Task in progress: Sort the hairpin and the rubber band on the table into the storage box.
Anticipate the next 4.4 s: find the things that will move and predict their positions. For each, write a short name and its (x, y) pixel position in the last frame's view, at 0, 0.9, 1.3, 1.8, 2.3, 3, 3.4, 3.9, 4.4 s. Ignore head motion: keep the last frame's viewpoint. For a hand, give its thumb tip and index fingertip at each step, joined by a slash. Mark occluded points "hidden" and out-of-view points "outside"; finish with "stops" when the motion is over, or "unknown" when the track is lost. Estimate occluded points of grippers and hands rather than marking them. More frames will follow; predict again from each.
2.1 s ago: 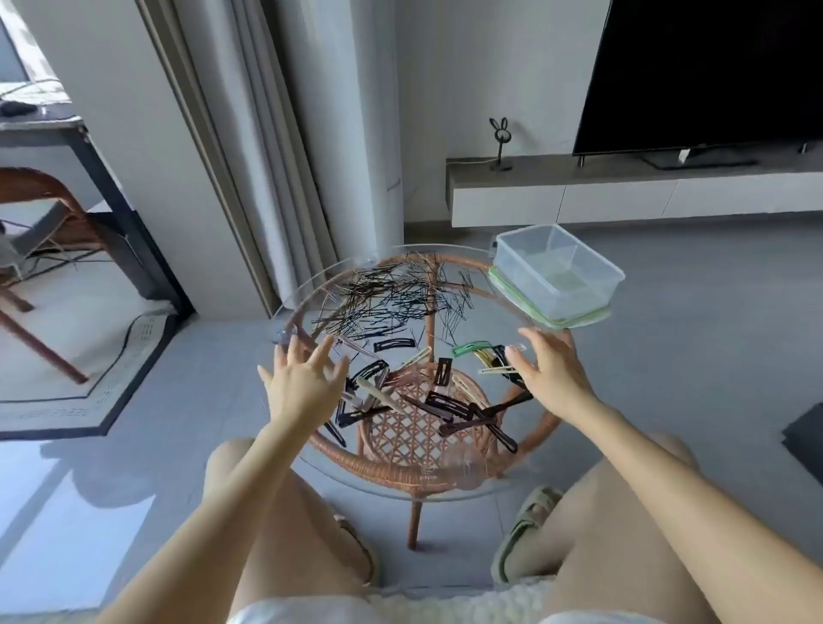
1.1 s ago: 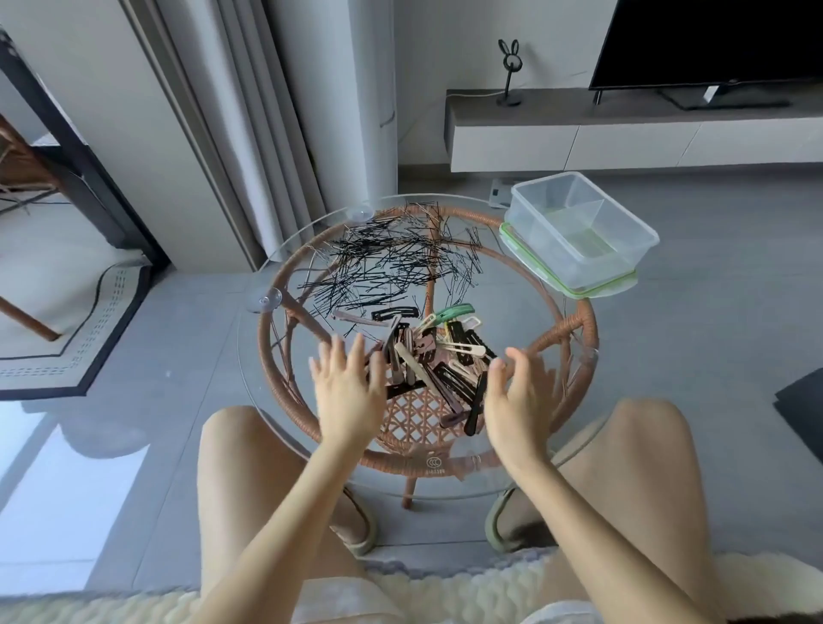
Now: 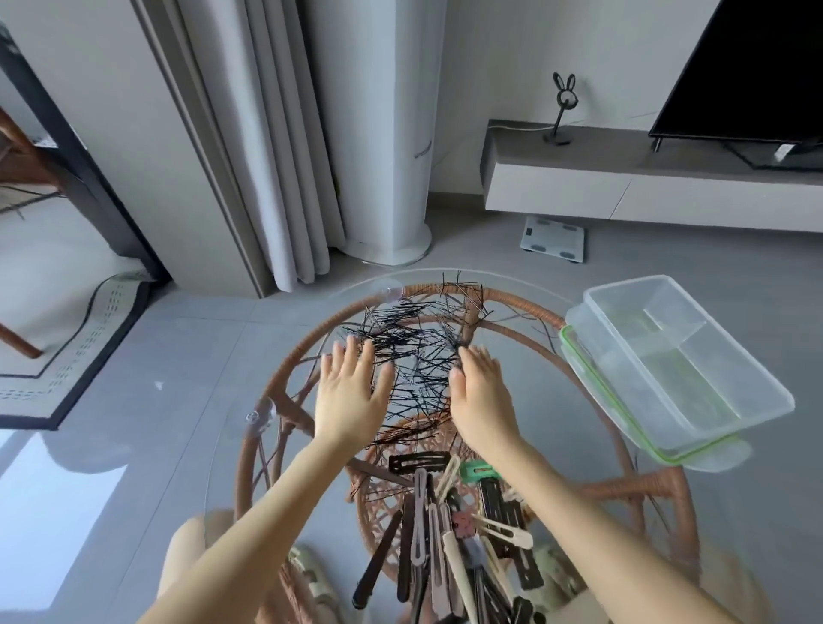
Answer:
pile of black bobby pins: (414, 360) (415, 383) (423, 388) (430, 390) stops
pile of assorted hair clips: (450, 534) (450, 534) (450, 534) (450, 534) (466, 538) (482, 555) (519, 583) stops
left hand: (392, 360)/(369, 332) (407, 323)/(408, 299) (369, 324)/(367, 312) (412, 346)/(421, 345) (473, 577)/(438, 482) (445, 552)/(448, 507) (484, 476)/(491, 438) (615, 372)/(616, 340) (712, 368)/(717, 348)
right hand: (454, 363)/(461, 337) (425, 320)/(418, 301) (494, 328)/(488, 310) (444, 356)/(430, 342) outside/(522, 497) (531, 592)/(536, 537) (611, 509)/(619, 490) (698, 374)/(708, 378) (760, 393)/(744, 403)

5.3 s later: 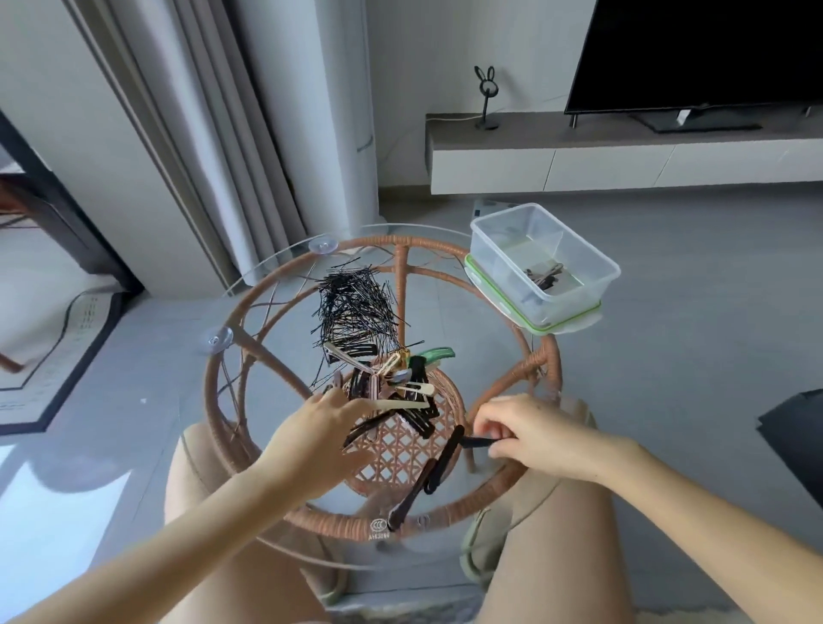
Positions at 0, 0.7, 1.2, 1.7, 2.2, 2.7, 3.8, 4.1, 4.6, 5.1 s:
pile of assorted hair clips: (392, 392) (392, 392) (392, 392) (392, 392) (392, 392) (378, 380) (395, 332) (533, 260) (547, 273) (547, 273)
green snap hair clip: (436, 355) (436, 355) (436, 355) (436, 355) (436, 355) (436, 355) (436, 355) (436, 355) (436, 355) (453, 366)
left hand: (381, 447)/(385, 393) (364, 416)/(375, 411) (399, 325)/(412, 308) (545, 262)/(548, 259) (402, 304)/(406, 299) (372, 416)/(356, 367) (362, 339)/(377, 316) (495, 258)/(509, 244) (499, 242)/(521, 238) (360, 383)/(342, 359)
right hand: (482, 444)/(469, 435) (430, 463)/(430, 450) (504, 329)/(504, 322) (564, 254)/(578, 256) (455, 380)/(458, 319) (391, 402)/(402, 348) (514, 314)/(508, 295) (567, 262)/(562, 254) (595, 271)/(564, 240) (396, 425)/(417, 343)

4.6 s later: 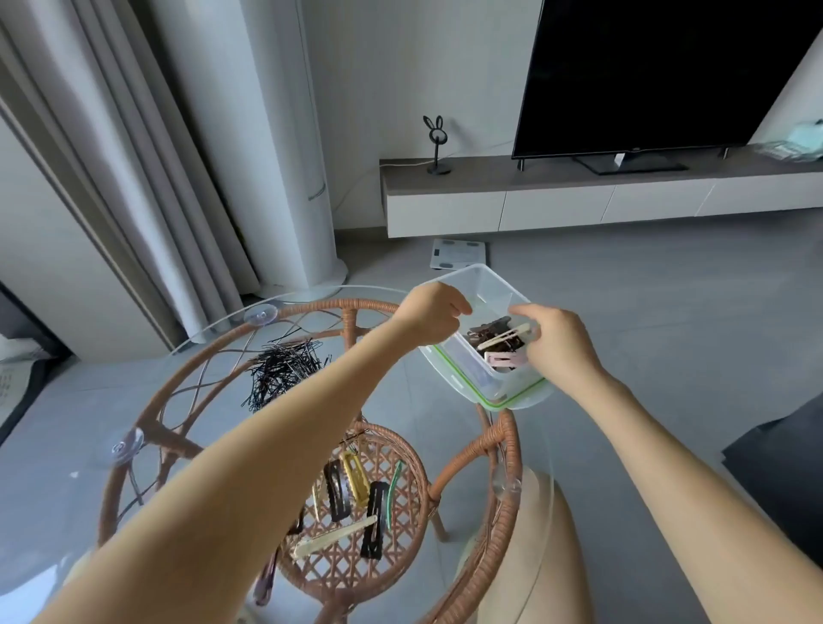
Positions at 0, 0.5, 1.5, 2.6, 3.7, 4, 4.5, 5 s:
green snap hair clip: (392, 495) (407, 500) (429, 506) hidden (493, 353) stops
left hand: (442, 317)/(466, 310) (284, 505)/(266, 468) (259, 499)/(276, 471) (372, 331)/(384, 336) (255, 457)/(249, 478) (301, 493)/(269, 503) (300, 503)/(284, 518) (488, 333)/(473, 332)
right hand: (545, 344)/(512, 309) (327, 561)/(355, 441) (396, 449)/(394, 426) (464, 344)/(461, 354) (324, 471)/(332, 458) (338, 483)/(337, 486) (400, 474)/(412, 501) (509, 332)/(524, 349)

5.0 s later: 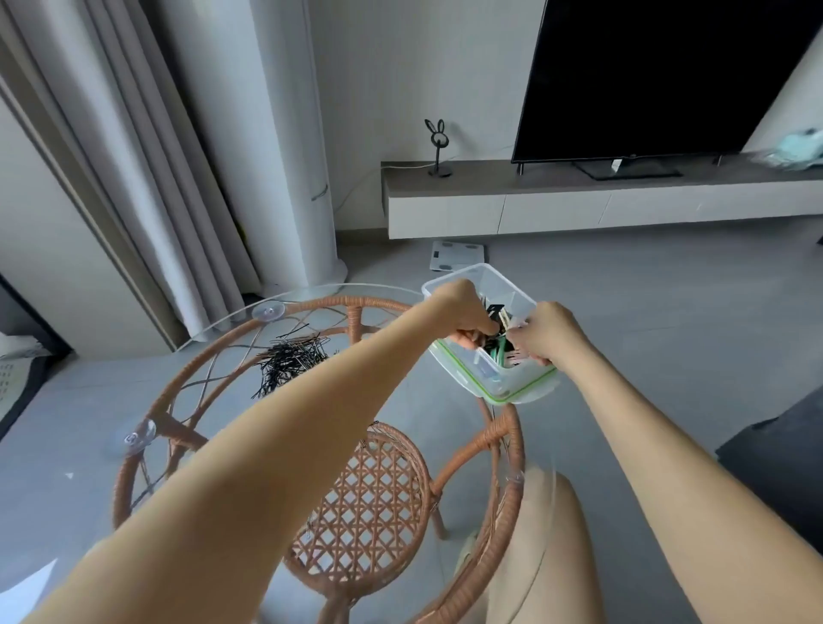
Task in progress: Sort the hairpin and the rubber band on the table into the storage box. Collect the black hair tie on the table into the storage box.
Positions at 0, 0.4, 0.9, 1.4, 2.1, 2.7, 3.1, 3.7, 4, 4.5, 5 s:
clear storage box with green lid: (490, 332) (490, 332) (490, 332) (490, 332) (477, 325) (461, 342) (461, 342) (461, 342) (460, 340) (422, 357) (419, 359)
pile of black bobby pins: (291, 363) (291, 363) (291, 363) (291, 363) (291, 363) (291, 363) (300, 394) (316, 474) (322, 472) (322, 472) (307, 467)
black rectangular snap clip: (301, 443) (301, 443) (285, 447) (417, 350) (516, 359) (516, 359) (516, 359) (516, 359) (516, 359) hidden hidden
left hand: (495, 328)/(480, 326) (401, 314)/(405, 320) (244, 444)/(256, 444) (290, 380)/(300, 380) (281, 352)/(288, 352) (271, 329)/(274, 320) (289, 340)/(301, 332) (290, 427)/(315, 415) (293, 423)/(314, 418) (295, 429)/(315, 424) (288, 475)/(259, 428)
right hand: (514, 327)/(529, 344) (512, 321)/(500, 331) (307, 432)/(308, 436) (436, 355)/(431, 356) (458, 344)/(461, 352) (320, 346)/(326, 325) (302, 338)/(300, 329) (351, 394)/(342, 375) (433, 361)/(428, 336) (417, 388)/(396, 366) (316, 477)/(354, 432)

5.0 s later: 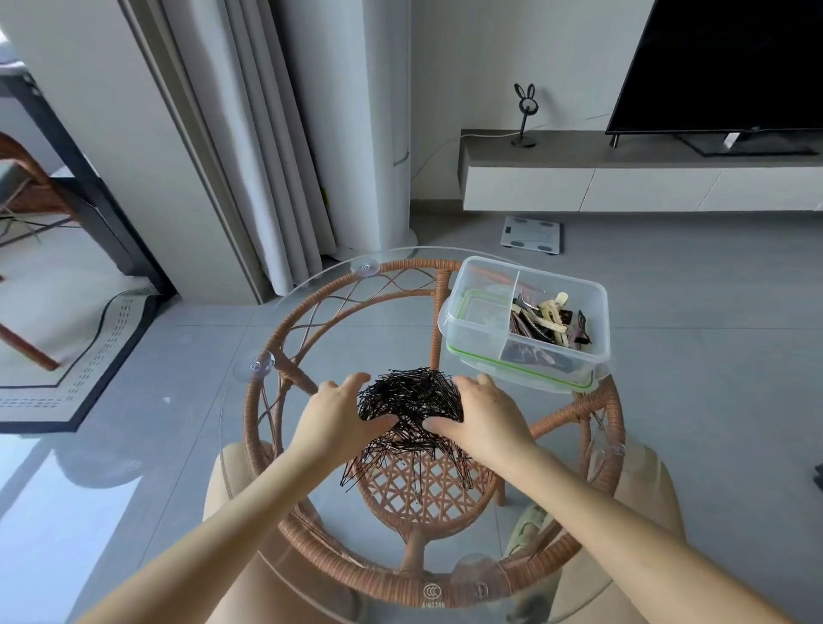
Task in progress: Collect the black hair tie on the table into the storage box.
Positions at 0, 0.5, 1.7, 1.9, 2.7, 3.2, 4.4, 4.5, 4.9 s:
left hand: (395, 413)/(366, 369) (385, 393)/(388, 384) (426, 289)/(434, 283) (457, 271)/(467, 267) (439, 286)/(434, 295) (399, 369)/(414, 364) (424, 438)/(369, 420) (425, 425)/(371, 418) (394, 423)/(384, 426)
right hand: (422, 418)/(453, 384) (456, 384)/(460, 390) unknown

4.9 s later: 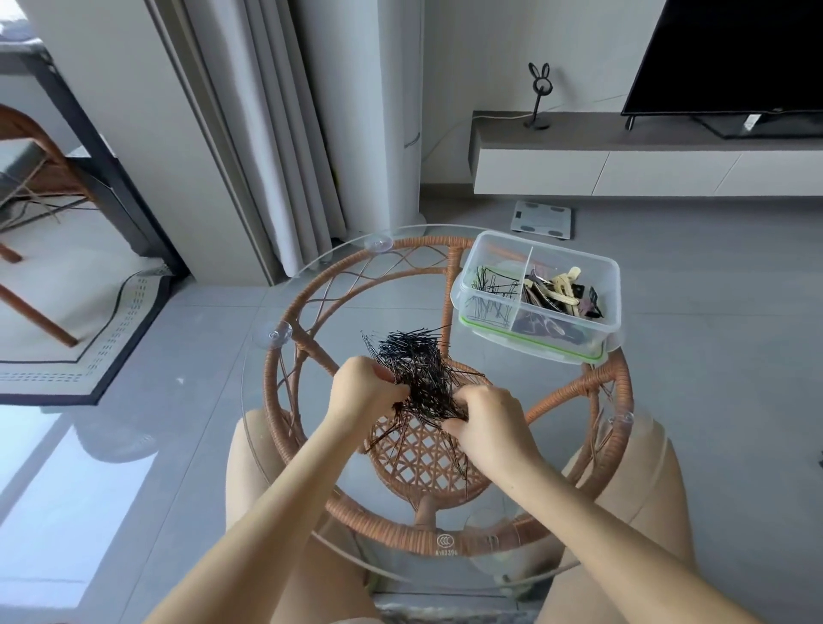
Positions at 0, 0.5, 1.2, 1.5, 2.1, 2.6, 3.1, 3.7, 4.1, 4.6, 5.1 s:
pile of black bobby pins: (417, 373) (419, 376) (419, 376) (419, 376) (419, 376) (419, 376) (419, 376) (418, 392) (420, 392) (419, 386) (419, 385)
left hand: (408, 389)/(398, 390) (382, 356)/(380, 353) (392, 296)/(393, 296) (409, 296)/(411, 296) (466, 223)/(472, 224) (506, 288)/(495, 286) (420, 293)/(414, 298) (411, 360)/(419, 347) (433, 440)/(389, 360) (400, 405)/(396, 357) (375, 356)/(369, 352)
right hand: (446, 411)/(456, 396) (494, 374)/(492, 371) (504, 270)/(518, 263) (514, 264)/(515, 260) (528, 222)/(520, 241) (561, 260)/(562, 281) (498, 452)/(525, 461) (426, 404)/(440, 395) (434, 430)/(424, 339) (452, 388)/(440, 366) (472, 334)/(469, 324)

